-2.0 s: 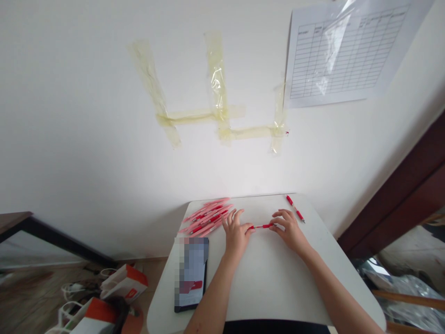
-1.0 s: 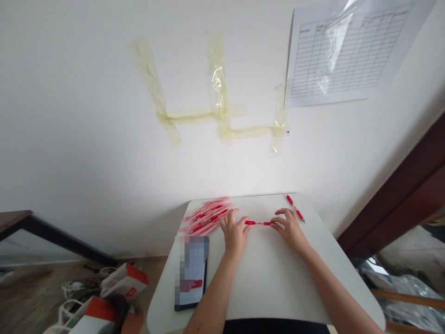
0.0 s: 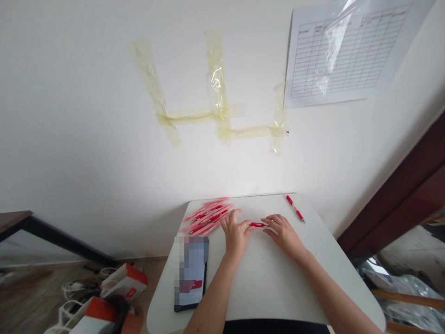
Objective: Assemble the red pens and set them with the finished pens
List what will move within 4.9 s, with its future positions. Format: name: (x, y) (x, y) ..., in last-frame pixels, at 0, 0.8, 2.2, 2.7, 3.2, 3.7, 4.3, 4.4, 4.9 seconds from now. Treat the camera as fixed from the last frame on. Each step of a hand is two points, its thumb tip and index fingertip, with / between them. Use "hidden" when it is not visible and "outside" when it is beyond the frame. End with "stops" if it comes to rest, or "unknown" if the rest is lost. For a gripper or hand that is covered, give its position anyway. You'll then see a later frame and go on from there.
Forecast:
red pen with dark red grip: (263, 225) (280, 217) (293, 229) (293, 229) (288, 224) (289, 216) (285, 215) (285, 215) (289, 208)
left hand: (253, 227)/(252, 224) (250, 223)/(248, 219) (257, 235)/(259, 226) stops
right hand: (266, 229)/(259, 221) (284, 213)/(280, 210) (298, 212)/(302, 225) (300, 210)/(302, 225) (296, 213)/(293, 211) (286, 211)/(286, 204) (284, 216)/(284, 218) (285, 217)/(284, 217) (292, 212)/(288, 210)

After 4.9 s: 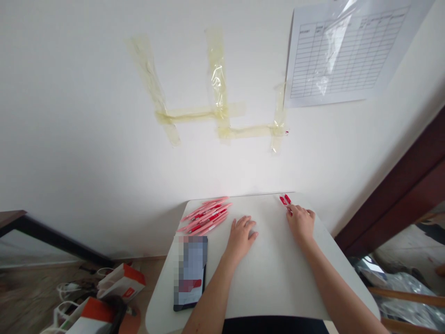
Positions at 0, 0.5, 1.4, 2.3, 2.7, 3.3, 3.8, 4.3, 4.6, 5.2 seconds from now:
translucent pink pen barrel: hidden hidden hidden hidden hidden hidden (235, 228) (252, 225) stops
pink pen grip section: hidden hidden hidden hidden hidden hidden (243, 222) (262, 224) (264, 225) (268, 223)
left hand: (255, 234)/(257, 225) (255, 233)/(257, 225) (255, 233)/(257, 225) (253, 236)/(255, 226) (221, 232)/(226, 222) (211, 225)/(217, 224) (233, 227)/(238, 226) (252, 225)/(254, 224) (254, 228)/(254, 227) (248, 227)/(249, 225)
right hand: (291, 211)/(287, 210) (293, 209)/(289, 209) (295, 207)/(294, 204) (267, 225)/(263, 215) (268, 225)/(263, 216) unknown

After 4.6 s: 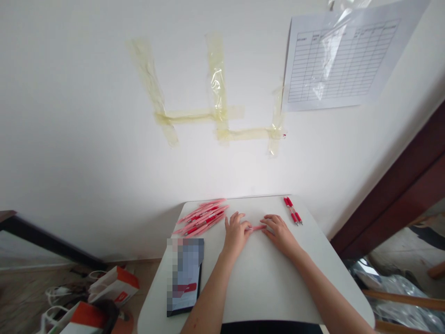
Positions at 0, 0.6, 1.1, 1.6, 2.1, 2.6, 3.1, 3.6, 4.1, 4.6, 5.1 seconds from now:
left hand: (250, 230)/(251, 229) (245, 230)/(245, 228) (245, 229)/(246, 227) (244, 226)/(245, 223) (247, 227)/(249, 227) stops
right hand: (264, 229)/(260, 223) (270, 223)/(267, 224) (273, 221)/(269, 221) (271, 222)/(269, 223) (266, 225)/(267, 226) (266, 228)/(266, 217) (269, 224)/(267, 225) (268, 223)/(268, 226) (266, 226)/(264, 227) (267, 226)/(265, 221) (267, 226)/(266, 225)

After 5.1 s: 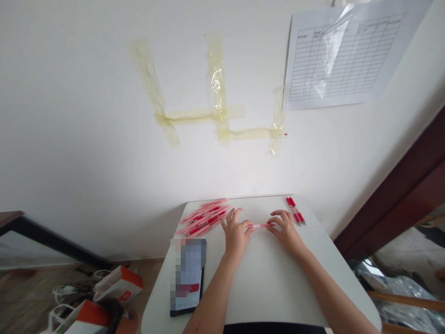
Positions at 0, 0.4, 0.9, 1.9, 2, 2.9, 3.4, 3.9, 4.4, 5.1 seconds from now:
translucent pink pen barrel: (254, 226) (254, 226) (254, 226) (253, 226) (253, 226) (253, 224) (249, 223) (244, 224) (246, 223) (249, 222)
pink pen grip section: (266, 226) (266, 226) (266, 226) (266, 226) (266, 226) (267, 224) (271, 223) (274, 220) (272, 225) (271, 225)
left hand: (252, 229)/(252, 226) (251, 228)/(252, 226) (251, 228)/(252, 226) (250, 227)/(251, 225) (250, 227)/(251, 225) (249, 226)/(250, 224) (246, 225)/(247, 223) (240, 226)/(242, 223) (239, 226)/(243, 224) (245, 225)/(246, 224)
right hand: (269, 226)/(268, 225) (268, 226)/(266, 226) (268, 227)/(266, 226) (269, 226)/(267, 226) (268, 227)/(267, 225) (271, 225)/(269, 224) (273, 223)/(272, 222) (277, 219)/(277, 219) (274, 222)/(274, 223) (273, 224)/(273, 221)

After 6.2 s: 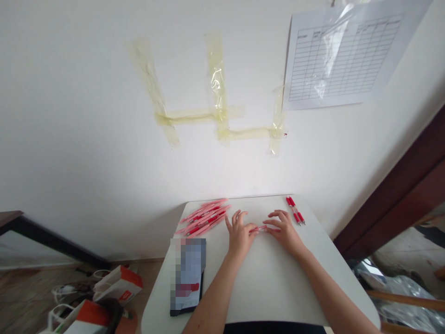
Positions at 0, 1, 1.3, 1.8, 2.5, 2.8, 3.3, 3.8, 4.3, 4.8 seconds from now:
translucent pink pen barrel: (257, 229) (257, 225) (257, 225) (257, 226) (255, 225) (255, 223) (254, 221) stops
left hand: (257, 231)/(257, 229) (247, 227)/(250, 225) (247, 226)/(249, 225) (249, 228)/(249, 227) (248, 225)/(248, 222) (246, 222)/(247, 220) (245, 220)/(247, 217) stops

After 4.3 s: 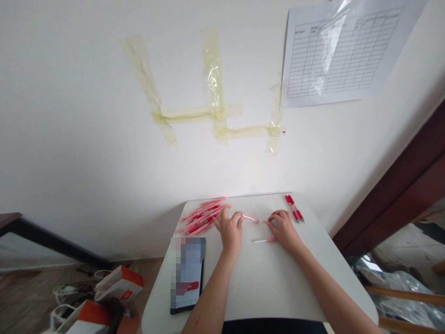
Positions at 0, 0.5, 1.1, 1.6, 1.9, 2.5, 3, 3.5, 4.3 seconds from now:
pink pen grip section: (272, 240) (272, 240) (272, 240) (272, 240) (272, 240) (272, 240) (272, 240) (272, 234) (273, 228)
thin white pen refill: (260, 241) (260, 241) (260, 241) (260, 241) (260, 241) (260, 241) (262, 242) (261, 234) (251, 224)
left hand: (240, 219)/(242, 215) (243, 218)/(246, 216) (240, 218)/(242, 216) (239, 221)/(239, 222) (239, 223)/(239, 223) (241, 223)/(240, 220) (263, 248)/(261, 243) (255, 236)/(256, 236) (241, 224)/(244, 224)
right hand: (269, 221)/(268, 222) (267, 223)/(264, 221) (267, 224)/(262, 220) (267, 224)/(262, 219) (268, 221)/(270, 223) (268, 220)/(269, 221) (268, 220)/(269, 220) (270, 226)/(271, 223) (275, 228)/(276, 230)

